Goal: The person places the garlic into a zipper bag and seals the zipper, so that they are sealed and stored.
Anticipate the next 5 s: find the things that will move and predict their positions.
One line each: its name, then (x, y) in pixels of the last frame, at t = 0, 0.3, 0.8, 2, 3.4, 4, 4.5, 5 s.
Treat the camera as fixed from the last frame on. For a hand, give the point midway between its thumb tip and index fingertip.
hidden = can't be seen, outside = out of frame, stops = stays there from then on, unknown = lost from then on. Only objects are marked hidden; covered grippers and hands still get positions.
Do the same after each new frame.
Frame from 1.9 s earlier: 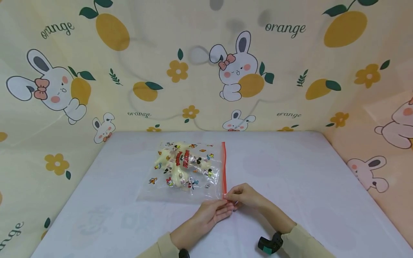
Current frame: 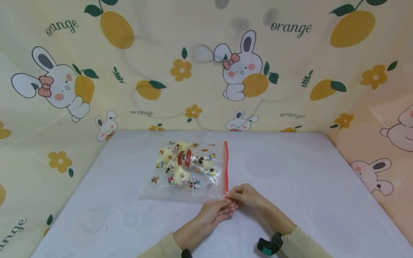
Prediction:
right hand: (230, 198) (230, 196) (230, 195) (230, 189) (229, 182) (229, 179) (229, 177) (228, 175)

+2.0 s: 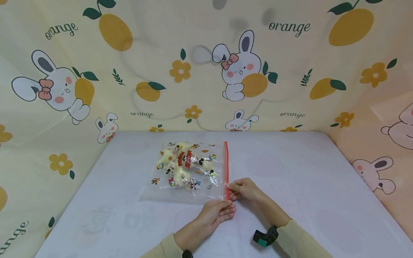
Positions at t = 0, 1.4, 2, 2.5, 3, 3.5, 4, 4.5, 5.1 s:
right hand: (230, 189) (229, 182) (229, 179) (229, 177) (229, 175) (229, 172) (229, 171) (229, 169) (229, 167)

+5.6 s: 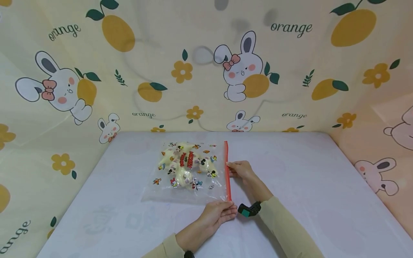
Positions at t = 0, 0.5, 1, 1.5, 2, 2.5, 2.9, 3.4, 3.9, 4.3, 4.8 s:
left hand: (238, 203) (238, 203) (238, 203) (238, 203) (238, 203) (239, 204) (240, 207) (241, 209) stops
right hand: (230, 165) (231, 164) (231, 163) (231, 161) (230, 160) (232, 159) stops

